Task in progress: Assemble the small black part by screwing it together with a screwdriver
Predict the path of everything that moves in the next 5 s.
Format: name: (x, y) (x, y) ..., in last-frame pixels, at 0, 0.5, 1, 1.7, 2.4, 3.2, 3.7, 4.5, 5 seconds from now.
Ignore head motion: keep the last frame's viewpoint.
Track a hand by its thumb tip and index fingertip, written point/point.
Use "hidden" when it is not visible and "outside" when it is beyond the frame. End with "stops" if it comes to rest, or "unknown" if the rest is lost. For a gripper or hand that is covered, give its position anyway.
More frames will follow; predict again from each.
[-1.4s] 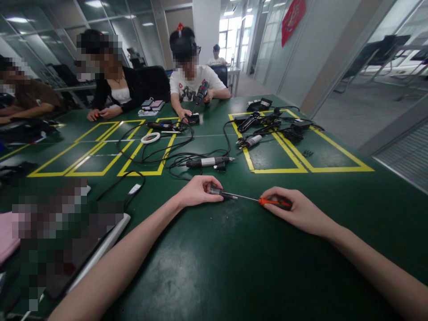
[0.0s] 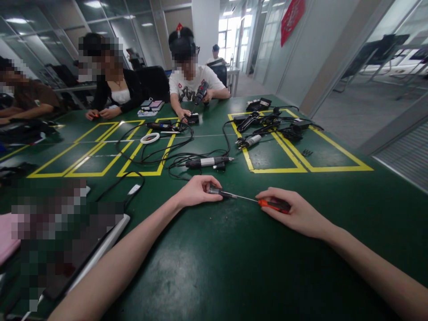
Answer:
right hand: (260, 206)/(253, 201) (262, 199)/(254, 199) (264, 193)/(256, 200) (266, 190)/(259, 196) (264, 196)/(261, 191) (268, 187)/(261, 194) (266, 190)/(261, 193) stops

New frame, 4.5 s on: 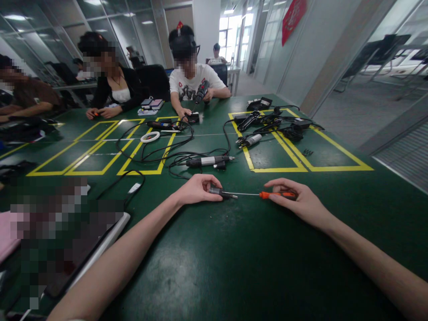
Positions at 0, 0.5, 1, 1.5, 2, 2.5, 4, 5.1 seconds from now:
orange and black screwdriver: (265, 195) (265, 195) (266, 194) (265, 195) (264, 194) (264, 194) (261, 193) (251, 197)
small black housing: (226, 194) (225, 194) (226, 194) (226, 195) (226, 193) (223, 193) (223, 192) (211, 202)
metal spindle with round base: (215, 190) (215, 190) (215, 190) (215, 190) (214, 190) (212, 189) (212, 188) (200, 201)
left hand: (224, 200)/(221, 191) (224, 200)/(221, 192) (224, 200)/(221, 192) (224, 200)/(221, 191) (223, 200)/(220, 192) (222, 199)/(218, 190) (221, 197)/(217, 190) (209, 209)/(206, 201)
right hand: (264, 194)/(262, 190) (266, 192)/(263, 191) (267, 192)/(264, 188) (265, 196)/(262, 191) (265, 195)/(263, 192) (265, 190)/(262, 191) (262, 194)/(263, 191) (251, 195)/(254, 197)

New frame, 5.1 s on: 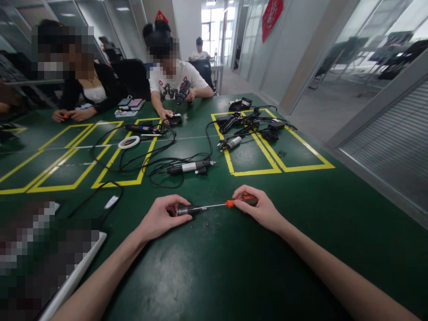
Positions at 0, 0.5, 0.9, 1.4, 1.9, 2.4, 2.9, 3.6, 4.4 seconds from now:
right hand: (230, 202)/(234, 202) (231, 203)/(233, 203) (231, 209)/(232, 204) (234, 206)/(233, 201) (232, 207)/(232, 205) (233, 205)/(230, 203) (238, 195)/(230, 202) (235, 199)/(230, 203) (234, 206)/(233, 196)

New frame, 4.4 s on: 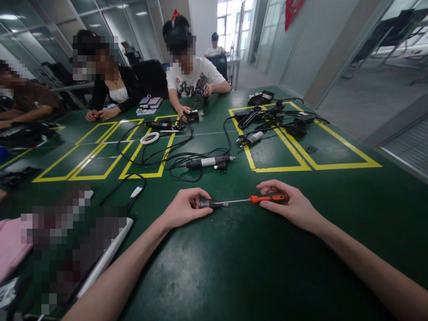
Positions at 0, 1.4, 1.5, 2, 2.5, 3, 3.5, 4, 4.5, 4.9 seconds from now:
orange and black screwdriver: (255, 199) (255, 199) (254, 197) (240, 183) (215, 175) (214, 185) (213, 188) (222, 183) (223, 179) (219, 177)
small black housing: (215, 204) (214, 202) (214, 202) (212, 195) (215, 195) (215, 201) (215, 201) (214, 198) (222, 198) (223, 204)
left hand: (212, 211)/(210, 203) (210, 209)/(215, 198) (211, 208)/(215, 201) (215, 203)/(216, 190) (219, 204)/(219, 191) (222, 210)/(218, 198) (219, 211)/(222, 195) (224, 210)/(216, 193) (222, 210)/(226, 182) (213, 169)/(222, 138)
right hand: (257, 202)/(255, 192) (262, 195)/(265, 194) (260, 196)/(267, 193) (239, 179)/(243, 177) (212, 173)/(207, 141) (209, 180)/(196, 165) (212, 181)/(203, 170) (227, 171)/(206, 157) (225, 169)/(210, 151) (221, 166)/(216, 146)

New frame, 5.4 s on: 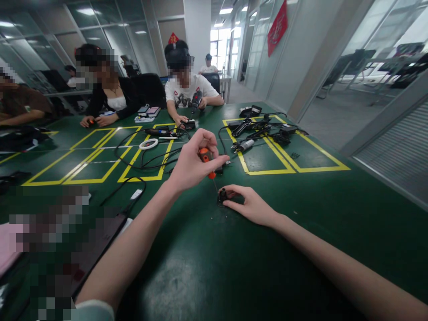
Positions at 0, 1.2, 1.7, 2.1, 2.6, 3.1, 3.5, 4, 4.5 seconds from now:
orange and black screwdriver: (211, 173) (225, 165) (226, 164) (226, 165) (222, 164) (222, 168) stops
left hand: (229, 157)/(217, 147) (233, 162)/(240, 157) (229, 161)/(246, 156) (234, 162)/(245, 155) (229, 162)/(244, 151) (230, 163)/(249, 154) (236, 162)/(248, 153) (236, 162)/(253, 153) (233, 163)/(243, 154)
right hand: (224, 202)/(218, 194) (230, 196)/(223, 187) (229, 196)/(223, 186) (229, 196)/(222, 185) (229, 196)/(222, 184) (228, 197)/(224, 191) stops

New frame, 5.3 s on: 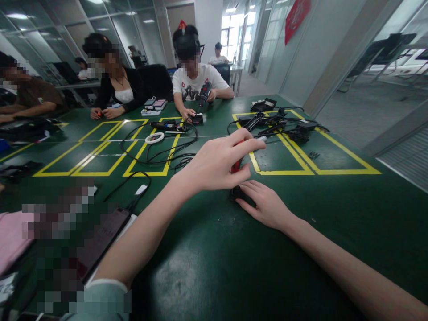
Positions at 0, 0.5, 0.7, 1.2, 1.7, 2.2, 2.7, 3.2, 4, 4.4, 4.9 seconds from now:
orange and black screwdriver: (236, 167) (236, 167) (236, 165) (234, 159) (208, 162) (221, 193) (221, 192) (213, 183) (194, 194) stops
small black housing: (236, 193) (236, 192) (237, 191) (237, 190) (240, 187) (249, 201) (242, 215) (248, 210) (225, 205) (231, 195) (319, 195)
metal spindle with round base: hidden hidden hidden hidden (234, 192) (237, 192) (237, 192) (237, 192) (237, 192) (234, 190) (325, 192)
left hand: (246, 163)/(263, 151) (242, 163)/(266, 152) (243, 162)/(265, 149) (244, 155)/(263, 144) (212, 146)/(220, 138) (227, 179)/(232, 181) (229, 181)/(234, 182) (223, 174)/(230, 174) (202, 185)/(207, 180) (210, 171)/(212, 173) (217, 166)/(218, 167)
right hand: (237, 198)/(232, 192) (237, 198)/(232, 192) (237, 198)/(232, 190) (236, 198)/(234, 192) (239, 195)/(234, 187) (246, 205)/(253, 217) (235, 210)/(249, 226) (246, 216)/(245, 212) (240, 205)/(243, 195) (220, 197)/(225, 191) (302, 194)/(308, 184)

